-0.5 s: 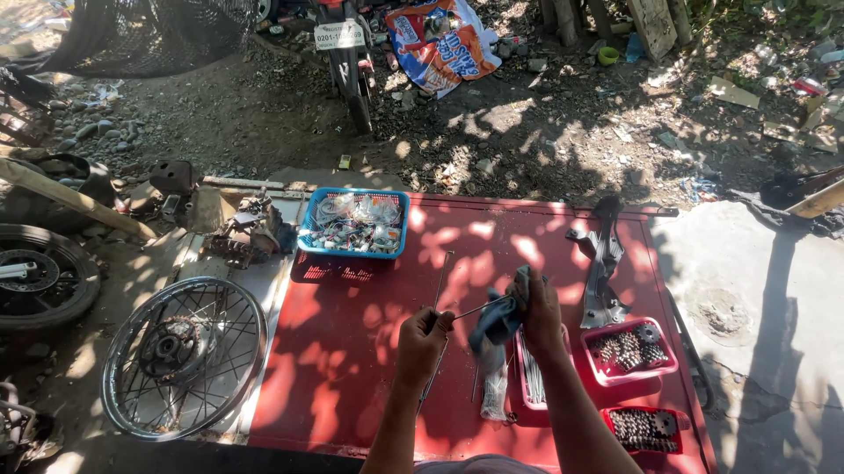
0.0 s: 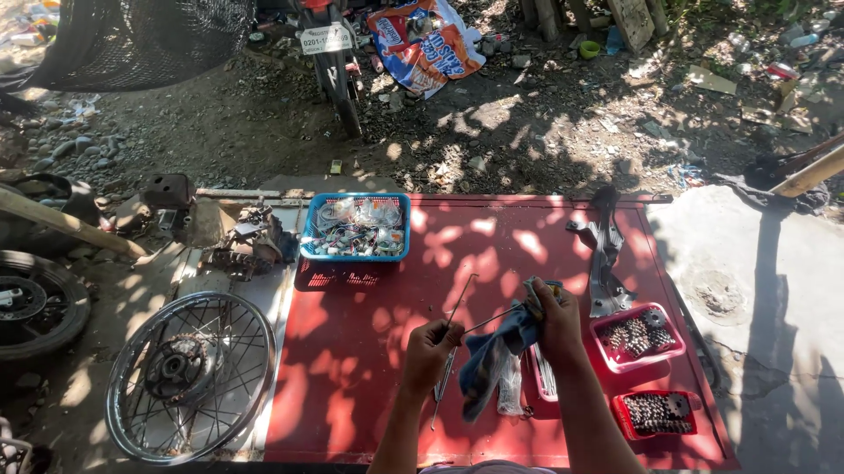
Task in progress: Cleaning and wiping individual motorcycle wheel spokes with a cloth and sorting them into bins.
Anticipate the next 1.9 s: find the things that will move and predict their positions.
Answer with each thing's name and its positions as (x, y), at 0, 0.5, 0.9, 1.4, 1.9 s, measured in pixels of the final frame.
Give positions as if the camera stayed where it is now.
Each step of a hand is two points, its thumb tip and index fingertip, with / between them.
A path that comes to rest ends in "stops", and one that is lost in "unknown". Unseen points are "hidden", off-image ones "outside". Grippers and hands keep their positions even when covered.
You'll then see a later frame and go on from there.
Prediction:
blue cloth: (498, 350) (516, 347) (510, 383) (527, 318) (521, 302)
thin metal wheel spokes: (483, 323) (466, 321) (465, 327) (480, 298) hidden
left hand: (460, 330)/(465, 336) (434, 316)/(434, 327) (428, 310)/(426, 328) (478, 324)/(487, 345) (493, 314)/(498, 338)
right hand: (542, 283)/(533, 295) (518, 310)/(523, 334) (519, 322)/(515, 340) (599, 293)/(570, 297) (555, 297)/(541, 286)

